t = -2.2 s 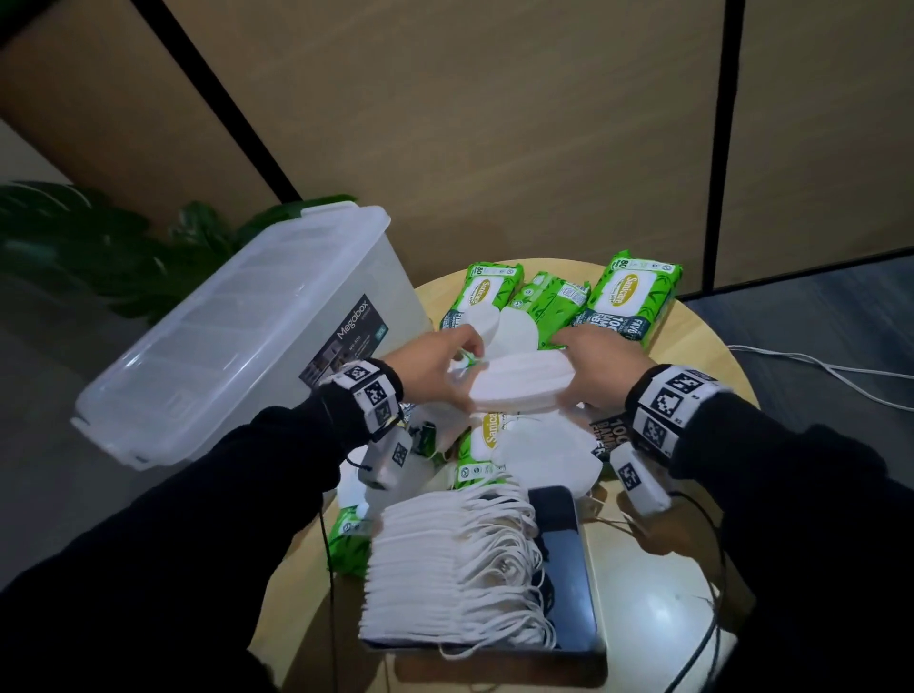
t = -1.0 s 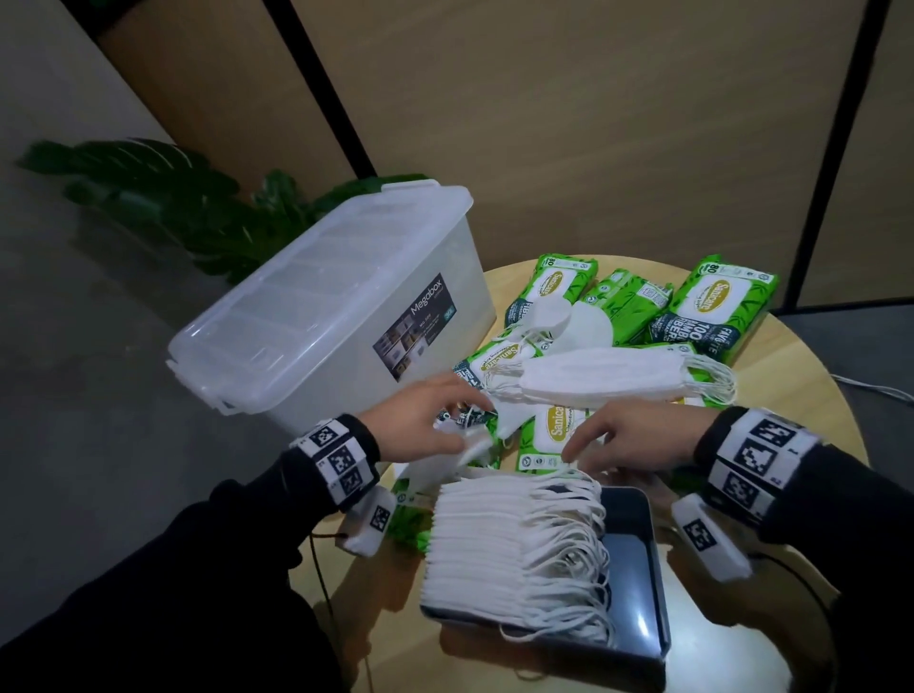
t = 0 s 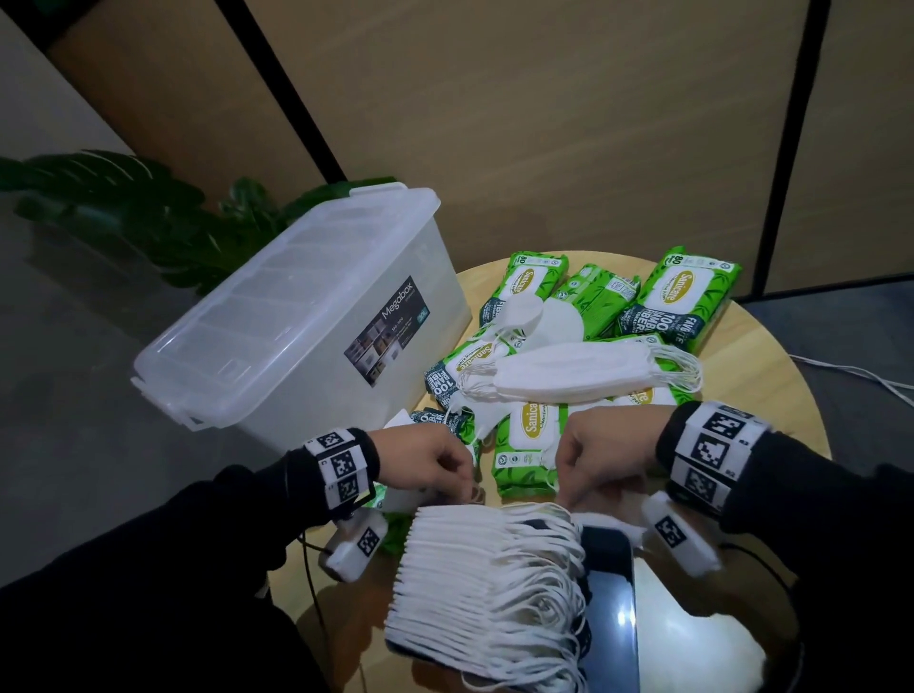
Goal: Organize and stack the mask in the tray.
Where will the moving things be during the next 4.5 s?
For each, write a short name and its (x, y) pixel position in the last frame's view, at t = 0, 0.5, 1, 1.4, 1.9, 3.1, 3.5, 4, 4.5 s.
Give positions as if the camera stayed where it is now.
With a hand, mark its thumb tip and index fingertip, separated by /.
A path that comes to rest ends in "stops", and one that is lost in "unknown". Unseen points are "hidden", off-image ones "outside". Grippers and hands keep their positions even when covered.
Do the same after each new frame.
white flat oblong mask: hidden (498, 494) (458, 357) (485, 345) (466, 309) (514, 336) (570, 389) (535, 394) (561, 454)
white flat oblong mask: hidden hidden (506, 382) (543, 379) (571, 381) (578, 384) (562, 342) (588, 470) (575, 467)
left hand: (469, 490)/(466, 492) (485, 509)/(465, 509) (431, 379)/(430, 367) (466, 344)/(453, 374) (451, 312)/(436, 324) (491, 339)/(496, 336) (532, 369)/(534, 369) (516, 397)/(501, 369) (521, 400)/(516, 387)
right hand: (551, 507)/(582, 503) (571, 522)/(576, 512) (525, 358)/(534, 361) (574, 327)/(576, 337) (567, 357)/(562, 348) (567, 339)/(564, 340) (558, 381)/(559, 389) (539, 402)/(538, 392) (535, 440)/(518, 415)

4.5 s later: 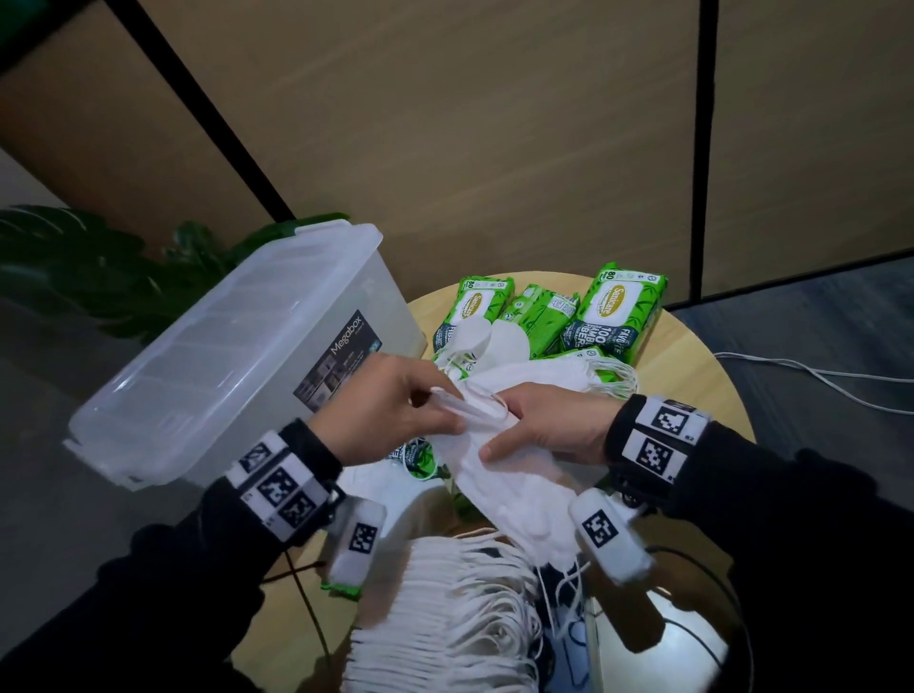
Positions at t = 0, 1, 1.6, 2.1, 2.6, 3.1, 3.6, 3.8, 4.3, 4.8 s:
white flat oblong mask: (507, 474) (520, 482) (521, 482) (521, 486) (430, 361) (398, 340) (503, 358) (519, 371) (517, 376) hidden
left hand: (463, 426)/(459, 413) (416, 358)/(440, 343) (451, 344)/(448, 358) (431, 342)/(431, 342) (323, 236)/(320, 207) (296, 278)/(285, 265) (404, 346)/(412, 351) (430, 373)/(431, 364) (489, 390)/(476, 341) (506, 444)/(502, 383)
right hand: (482, 463)/(465, 440) (501, 457)/(479, 434) (500, 459)/(483, 436) (502, 461)/(483, 438) (497, 443)/(493, 442) (535, 344)/(536, 353) (617, 315)/(626, 309) (618, 321)/(629, 316) (539, 378)/(557, 329) (558, 412)/(559, 381)

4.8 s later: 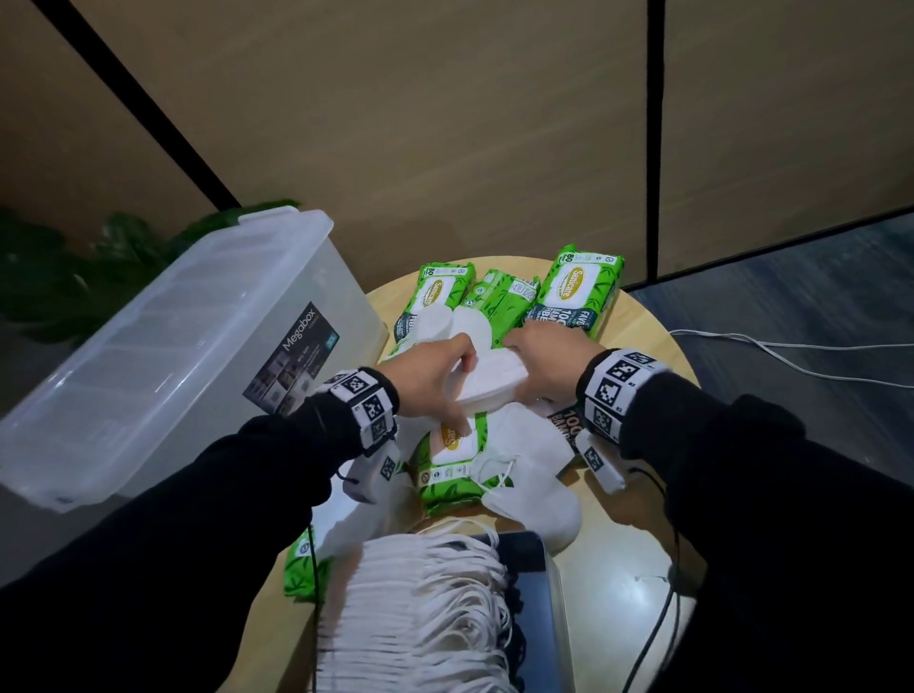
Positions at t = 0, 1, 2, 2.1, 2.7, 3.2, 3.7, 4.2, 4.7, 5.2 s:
stack of white flat masks: (488, 377) (483, 366) (342, 421) (334, 426) (294, 411) (258, 386) (266, 401) (253, 414) (293, 433) (390, 347)
left hand: (470, 433)/(464, 372) (488, 397)/(473, 355) (358, 448)/(365, 409) (359, 454)/(362, 415) (354, 403)/(349, 382) (325, 374)/(309, 345) (340, 400)/(332, 360) (331, 413)/(336, 370) (363, 415)/(372, 391) (287, 377)/(289, 386)
right hand: (521, 398)/(521, 367) (502, 380)/(502, 354) (463, 331)/(478, 329) (447, 337)/(461, 338) (368, 387)/(363, 371) (345, 335)/(345, 330) (313, 337)/(346, 339) (311, 299)/(316, 319) (327, 349)/(330, 357) (474, 268)/(484, 275)

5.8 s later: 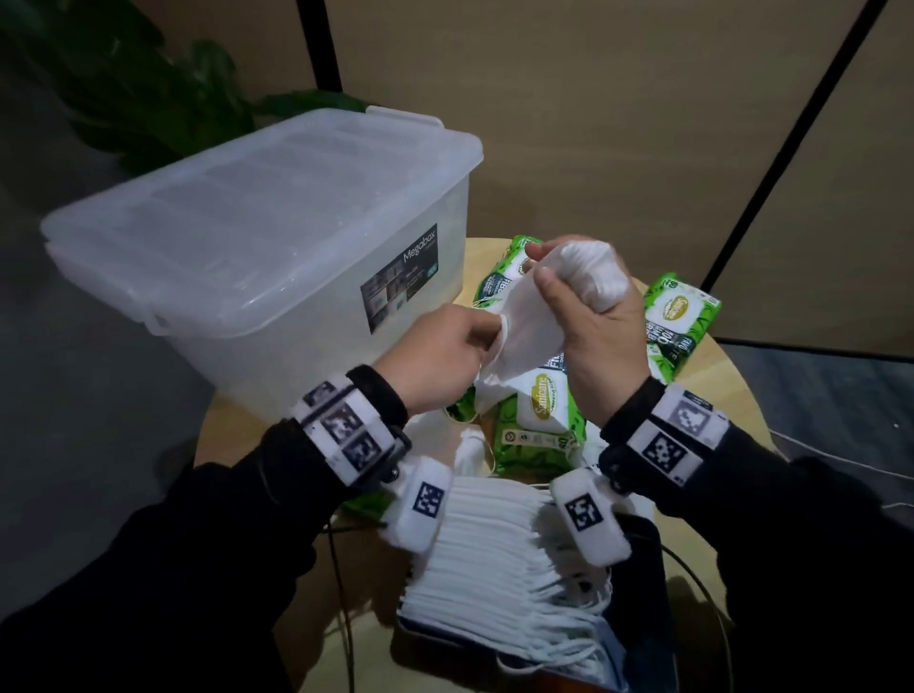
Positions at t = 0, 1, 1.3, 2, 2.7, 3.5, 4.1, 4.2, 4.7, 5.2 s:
stack of white flat masks: (540, 314) (436, 343) (416, 368) (426, 316) (452, 390) (492, 403) (505, 432) (511, 444) (513, 488) (503, 488)
dark blue tray: (537, 594) (537, 594) (537, 594) (521, 553) (523, 556) (521, 557) (522, 560) (522, 561) (529, 563) (529, 563)
long row of white masks: (504, 572) (504, 572) (469, 559) (477, 534) (479, 538) (481, 544) (480, 551) (480, 552) (502, 552) (502, 552)
left hand: (479, 360)/(499, 361) (418, 389)/(421, 335) (411, 418)/(414, 384) (426, 383)/(430, 350) (454, 449)/(446, 395) (463, 457)/(471, 417) (473, 501)/(483, 445) (481, 489)/(495, 430) (507, 461)/(516, 435) (462, 472)/(465, 484)
right hand: (540, 275)/(546, 261) (450, 594)/(474, 500) (474, 679)/(482, 529) (488, 611)/(460, 481) (489, 623)/(466, 489) (492, 630)/(473, 492) (495, 639)/(463, 494) (496, 634)/(457, 490) (509, 554)/(518, 503) (552, 478)/(559, 477)

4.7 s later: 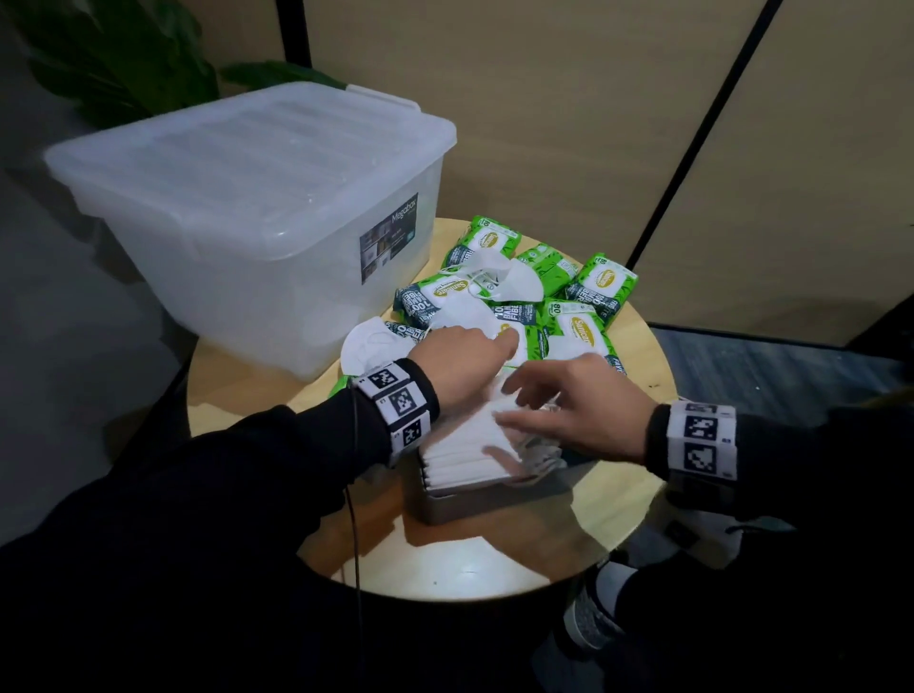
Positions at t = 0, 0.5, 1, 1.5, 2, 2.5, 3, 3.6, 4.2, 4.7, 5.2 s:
white folded cone mask: (371, 347) (371, 347) (371, 347) (371, 347) (371, 347) (371, 347) (441, 345) (469, 337) (512, 275) (481, 305) (490, 291)
white folded cone mask: hidden hidden hidden hidden hidden (590, 437) (590, 437) (564, 389) (537, 342) (519, 353) (511, 290)
left hand: (489, 376)/(495, 357) (452, 387)/(454, 398) (452, 372)/(453, 382) (456, 379)/(458, 387) (459, 381)/(450, 379) (414, 322)/(407, 330) (409, 352)/(373, 353) (403, 346)/(384, 339) (434, 280)/(426, 278) (420, 320)/(448, 289) (436, 301)/(423, 293)
right hand: (502, 423)/(503, 395) (520, 393)/(525, 393) (529, 378)/(530, 380) (506, 390)/(510, 388) (521, 383)/(524, 383) (573, 327)/(580, 327) (589, 341)/(609, 354) (571, 439)/(575, 444) (532, 325)/(550, 305) (488, 320)/(532, 326) (516, 284)/(511, 285)

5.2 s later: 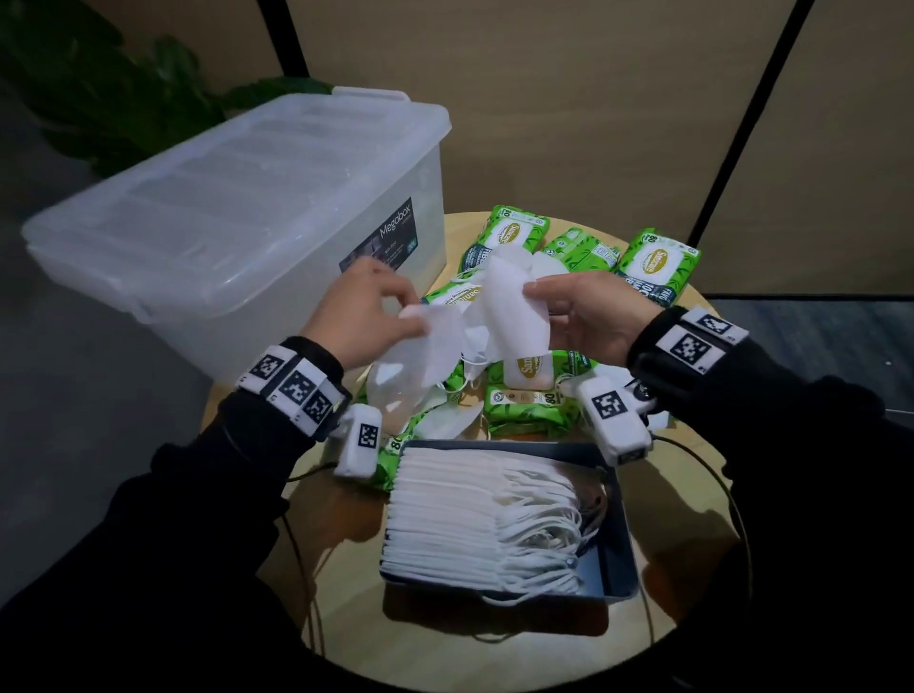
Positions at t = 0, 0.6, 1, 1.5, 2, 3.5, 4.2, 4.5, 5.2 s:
white folded cone mask: (426, 350) (458, 265) (494, 313) (508, 293) (451, 313) (500, 327) (585, 322) (650, 287) (591, 327)
white folded cone mask: (514, 304) (501, 334) (504, 335) (503, 321) (475, 343) (487, 354) (510, 362) (543, 341) (535, 362)
left hand: (430, 326)/(413, 318) (427, 261)/(420, 261) (477, 335)/(473, 332) (442, 297)/(404, 315) (463, 314)/(448, 310) (463, 306)/(457, 308) (481, 306)/(482, 309) (495, 338)/(493, 328) (500, 362)/(494, 363)
right hand: (524, 294)/(518, 296) (515, 305)/(504, 304) (513, 280)/(491, 300) (506, 306)/(501, 286) (488, 319)/(493, 310) (493, 315)/(501, 319) (510, 323)/(514, 324) (552, 298)/(556, 302) (618, 367)/(660, 350)

